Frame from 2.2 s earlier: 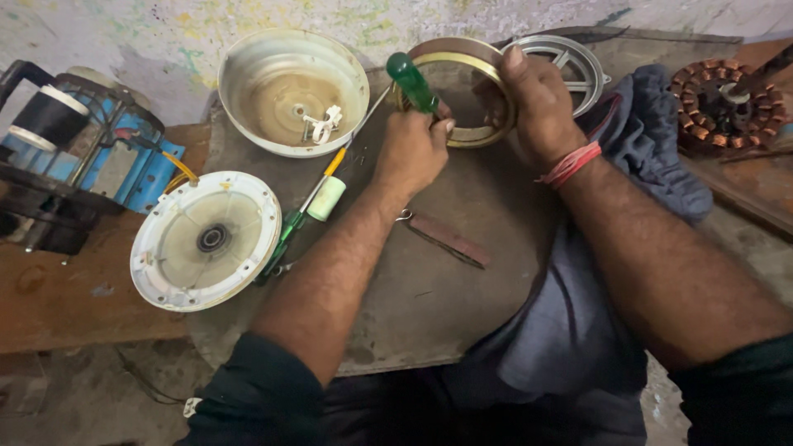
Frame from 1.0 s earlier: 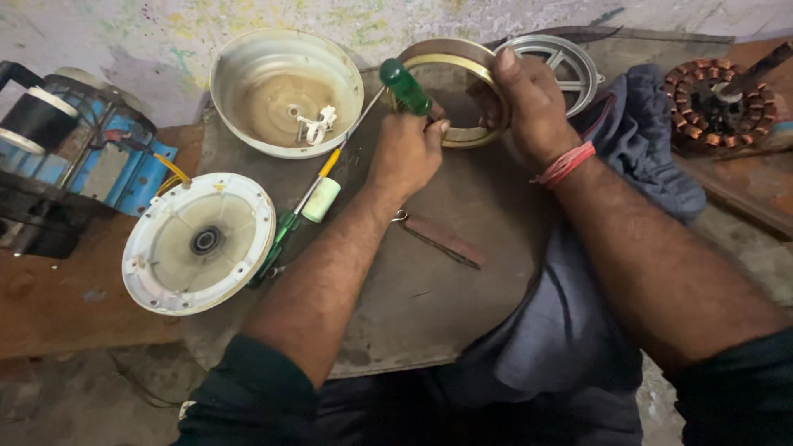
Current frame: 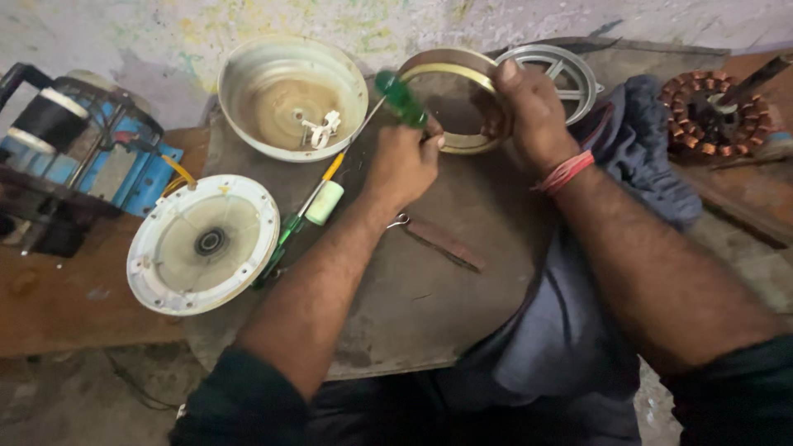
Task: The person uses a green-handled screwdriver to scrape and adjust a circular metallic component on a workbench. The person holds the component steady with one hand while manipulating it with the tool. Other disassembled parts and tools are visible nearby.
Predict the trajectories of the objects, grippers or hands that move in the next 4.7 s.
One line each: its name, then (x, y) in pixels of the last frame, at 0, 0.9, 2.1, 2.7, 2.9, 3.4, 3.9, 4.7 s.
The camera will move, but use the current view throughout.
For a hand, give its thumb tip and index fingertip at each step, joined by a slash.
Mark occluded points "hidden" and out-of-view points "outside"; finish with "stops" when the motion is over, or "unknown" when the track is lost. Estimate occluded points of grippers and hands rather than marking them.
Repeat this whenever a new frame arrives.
large green-handled screwdriver: (408, 107) (413, 103) (421, 104) (374, 113) (379, 109) (391, 108) (405, 110) (412, 110)
left hand: (440, 135)/(441, 129) (443, 130)/(443, 126) (446, 128)/(445, 124) (425, 123)/(421, 118) (431, 124)/(427, 120) (428, 130)/(425, 125) (434, 133)/(433, 128) (438, 132)/(437, 128)
right hand: (508, 65)/(481, 103) (505, 61)/(472, 102) (506, 64)/(477, 102) (504, 78)/(491, 90) (517, 58)/(509, 92) (516, 53)/(497, 95) (515, 52)/(486, 101) (511, 54)/(485, 102)

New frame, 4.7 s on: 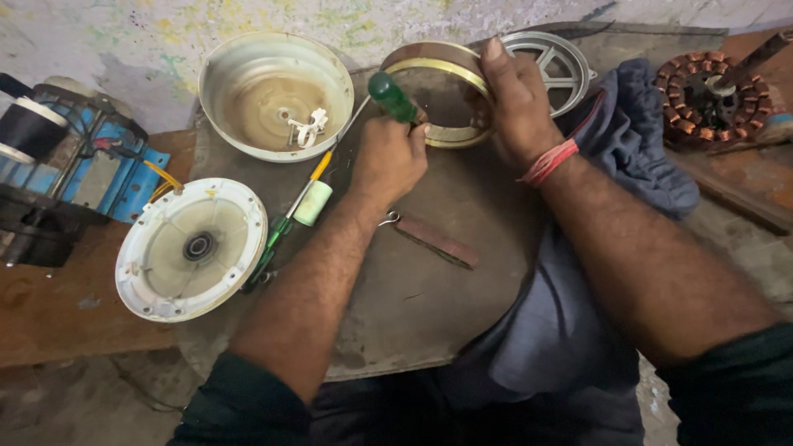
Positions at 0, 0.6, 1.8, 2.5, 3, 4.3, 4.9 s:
large green-handled screwdriver: (398, 104) (406, 100) (383, 106) (394, 105) (396, 104) (408, 108) (359, 114)
left hand: (425, 126)/(424, 122) (430, 123)/(429, 115) (422, 128)/(420, 122) (420, 127)/(421, 121) (424, 127)/(423, 119) (427, 126)/(426, 117) (412, 125)/(408, 120)
right hand: (496, 44)/(471, 95) (496, 41)/(469, 93) (493, 42)/(467, 90) (489, 43)/(465, 94) (488, 43)/(469, 94) (489, 42)/(461, 90) (504, 44)/(493, 75)

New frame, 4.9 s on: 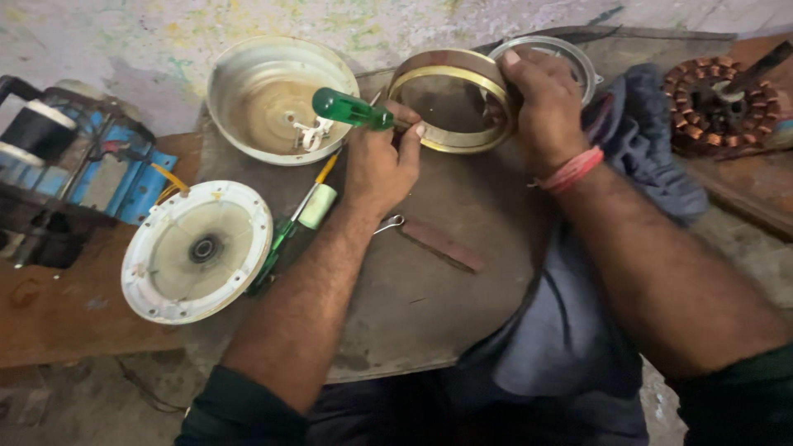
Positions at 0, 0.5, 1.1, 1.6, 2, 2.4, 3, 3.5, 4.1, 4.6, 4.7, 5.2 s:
large green-handled screwdriver: (365, 115) (391, 117) (401, 113) (410, 103) (409, 104) (405, 106) (412, 101) (417, 102) (412, 102) (416, 102) (410, 108) (390, 109)
left hand: (418, 127)/(414, 122) (427, 132)/(425, 125) (431, 134)/(428, 130) (438, 125)/(438, 122) (436, 128)/(434, 123) (434, 126)/(432, 118) (441, 124)/(439, 121) (441, 123)/(437, 123) (439, 124)/(438, 122) (443, 124)/(439, 119) (436, 128)/(434, 123) (429, 128)/(424, 121)
right hand: (511, 47)/(499, 77) (493, 60)/(488, 86) (490, 62)/(479, 93) (485, 61)/(474, 93) (483, 58)/(479, 97) (486, 59)/(474, 95) (485, 57)/(473, 93) (485, 54)/(472, 90) (482, 57)/(474, 94) (485, 58)/(475, 97) stops

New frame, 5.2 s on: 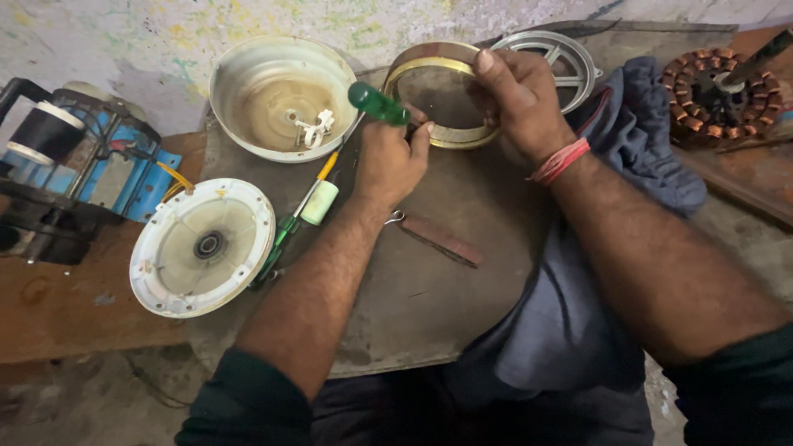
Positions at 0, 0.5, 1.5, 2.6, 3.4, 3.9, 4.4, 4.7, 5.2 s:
large green-handled screwdriver: (387, 109) (387, 107) (401, 103) (378, 118) (387, 108) (384, 103) (388, 95) (400, 97) (392, 98)
right hand: (482, 56)/(473, 95) (479, 59)/(466, 93) (480, 60)/(469, 95) (486, 57)/(480, 80) (468, 81)/(473, 90) stops

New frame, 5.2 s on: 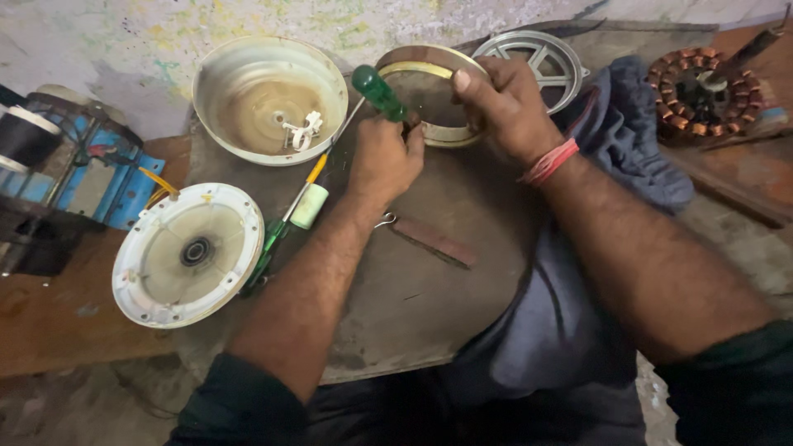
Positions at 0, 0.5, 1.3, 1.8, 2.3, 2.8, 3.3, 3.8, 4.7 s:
large green-handled screwdriver: (385, 100) (391, 100) (394, 101) (391, 98) (380, 100) (383, 105) (392, 100) (395, 103) (340, 89)
left hand: (422, 125)/(418, 124) (427, 125)/(422, 125) (427, 126)/(418, 129) (428, 126)/(417, 129) (416, 130)/(414, 127) (420, 129)/(416, 123) (428, 126)/(419, 125) (427, 125)/(423, 121) (409, 101)/(409, 106)
right hand: (461, 79)/(459, 102) (462, 74)/(456, 102) (458, 77)/(455, 98) (457, 76)/(454, 102) (459, 78)/(458, 101) (458, 78)/(458, 99) (459, 76)/(456, 99) (457, 82)/(452, 96) (462, 82)/(456, 50)

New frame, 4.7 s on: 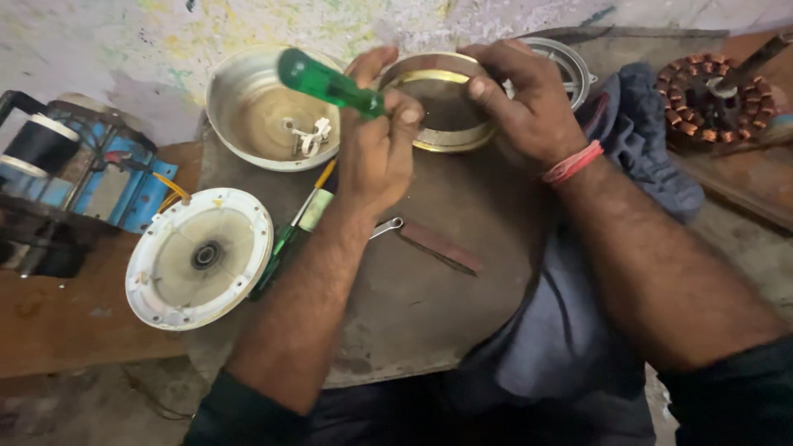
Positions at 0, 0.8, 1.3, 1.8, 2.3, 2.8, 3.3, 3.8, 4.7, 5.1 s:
brown metal ring with gold rim: (439, 102) (445, 95) (440, 96) (456, 97) (449, 93) (449, 91) stops
large green-handled screwdriver: (347, 93) (526, 85) (491, 89) (513, 98) (504, 88) (500, 80) (495, 90) (509, 93) (500, 78) (496, 87)
left hand: (415, 106)/(415, 110) (438, 122)/(436, 98) (412, 98)/(381, 61) (420, 92)/(419, 69) (415, 88)/(417, 63) (413, 85)/(415, 69) (412, 75)/(412, 72) (415, 76)/(412, 74) (421, 82)/(416, 77) (421, 83)/(415, 70)
right hand: (468, 88)/(463, 56) (476, 117)/(483, 94) (463, 146)/(461, 139) (457, 130)/(463, 118) (448, 126)/(453, 112) (444, 120)/(451, 120) (445, 122)/(456, 103) (448, 126)/(455, 117) (449, 119)/(454, 104) (446, 117)/(448, 91)

